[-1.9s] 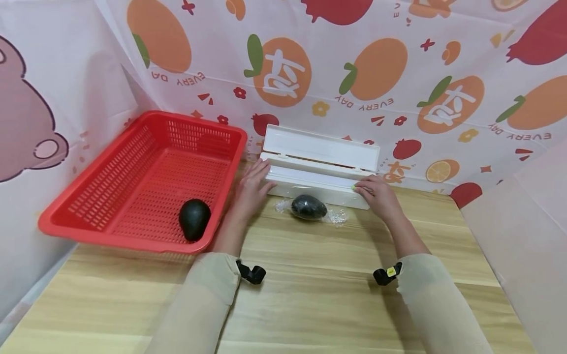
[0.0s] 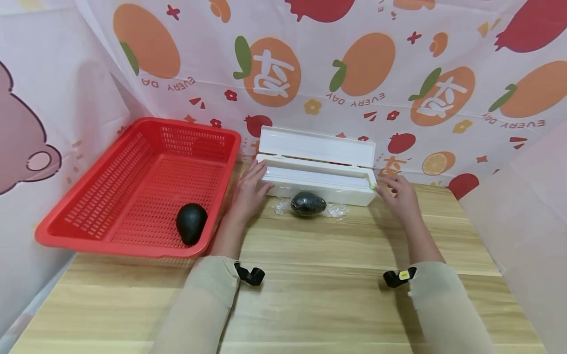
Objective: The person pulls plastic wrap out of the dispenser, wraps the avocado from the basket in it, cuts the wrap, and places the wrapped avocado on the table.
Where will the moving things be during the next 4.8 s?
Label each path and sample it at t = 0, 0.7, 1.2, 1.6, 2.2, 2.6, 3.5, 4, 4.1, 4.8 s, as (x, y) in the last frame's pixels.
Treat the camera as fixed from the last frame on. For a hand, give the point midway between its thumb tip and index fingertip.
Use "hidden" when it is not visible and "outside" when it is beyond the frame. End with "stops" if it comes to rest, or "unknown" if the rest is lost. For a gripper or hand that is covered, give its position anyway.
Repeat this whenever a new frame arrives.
left hand: (255, 174) (254, 176) (253, 182) (253, 184) (296, 201) (296, 204) (300, 204) (298, 201) (298, 201) (300, 206)
right hand: (362, 184) (325, 194) (321, 198) (310, 204) (309, 206) (303, 204) (302, 208) (307, 206) stops

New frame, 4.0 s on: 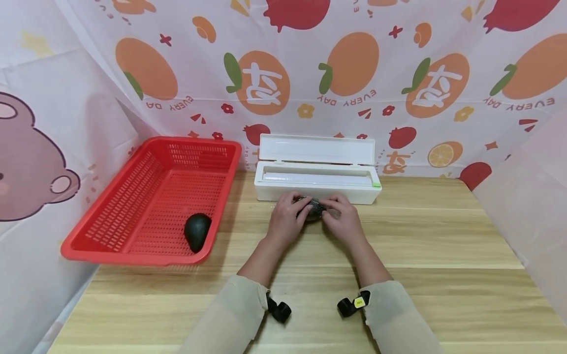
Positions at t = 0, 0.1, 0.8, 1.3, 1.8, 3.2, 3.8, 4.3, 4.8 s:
plastic-wrapped avocado: (313, 209) (313, 209) (312, 209) (312, 208) (314, 211) (307, 214) (311, 223) (310, 224) (305, 220)
left hand: (297, 203) (297, 203) (300, 207) (298, 205) (296, 205) (289, 197) (296, 204) (294, 204) (283, 201)
right hand: (307, 207) (308, 207) (312, 207) (306, 211) (301, 211) (292, 215) (298, 202) (297, 202) (283, 213)

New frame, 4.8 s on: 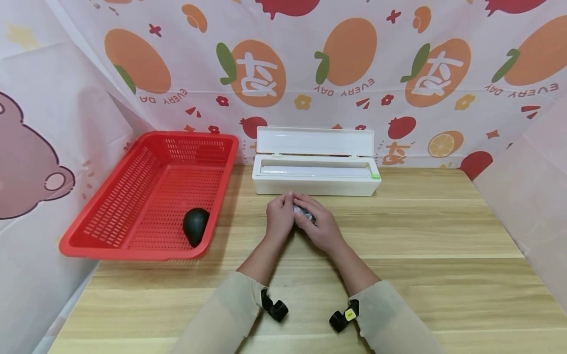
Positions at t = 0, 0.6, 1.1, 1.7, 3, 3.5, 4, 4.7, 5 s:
plastic-wrapped avocado: (303, 213) (317, 208) (318, 210) (312, 212) (308, 204) (299, 202) (297, 205) stops
left hand: (281, 195) (303, 200) (305, 200) (295, 196) (288, 188) (279, 188) (276, 189) (289, 196) (276, 188)
right hand: (281, 207) (307, 193) (303, 191) (297, 194) (291, 199) (290, 200) (286, 207) stops

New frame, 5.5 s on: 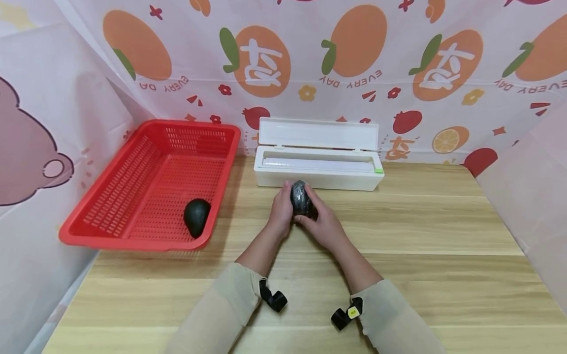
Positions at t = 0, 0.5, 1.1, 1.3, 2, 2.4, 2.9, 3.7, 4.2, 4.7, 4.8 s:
plastic-wrapped avocado: (301, 199) (307, 197) (310, 197) (310, 197) (312, 200) (322, 198) (361, 205) (399, 183) (390, 171) stops
left hand: (278, 182) (285, 185) (295, 195) (295, 195) (288, 189) (294, 189) (274, 178) (254, 161) stops
right hand: (285, 200) (296, 197) (299, 196) (298, 197) (294, 200) (307, 198) (345, 204) (385, 178) (375, 167) (380, 167) (380, 165)

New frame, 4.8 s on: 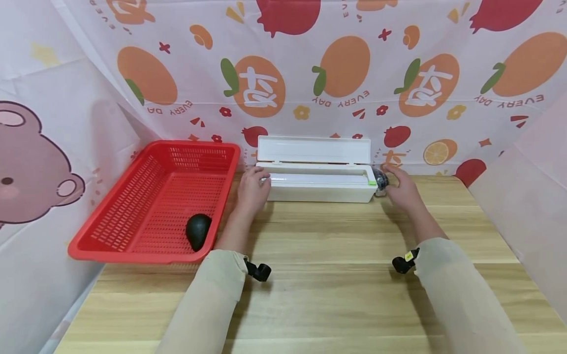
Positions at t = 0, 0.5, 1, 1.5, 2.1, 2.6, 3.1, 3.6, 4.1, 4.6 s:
clear plastic wrap sheet: hidden (315, 179) (314, 177) (313, 174) (313, 171) (313, 169) (315, 166) (315, 165) (315, 162) (316, 160)
left hand: (255, 176) (254, 176) (250, 174) (249, 170) (249, 165) (249, 158) (248, 152) (250, 152) (248, 149) (246, 140)
right hand: (372, 176) (347, 182) (346, 178) (344, 172) (346, 167) (348, 160) (349, 154) (351, 149) (352, 144) (355, 139)

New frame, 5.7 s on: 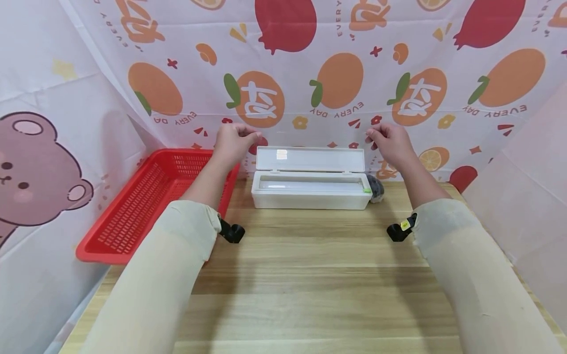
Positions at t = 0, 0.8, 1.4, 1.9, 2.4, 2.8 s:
clear plastic wrap sheet: (314, 159) (315, 153) (315, 147) (316, 140) (316, 135) (316, 129)
left hand: (246, 133) (245, 119) (245, 105) (244, 92) (242, 81) (239, 70)
right hand: (353, 133) (357, 121) (361, 107) (366, 93) (370, 81) (374, 70)

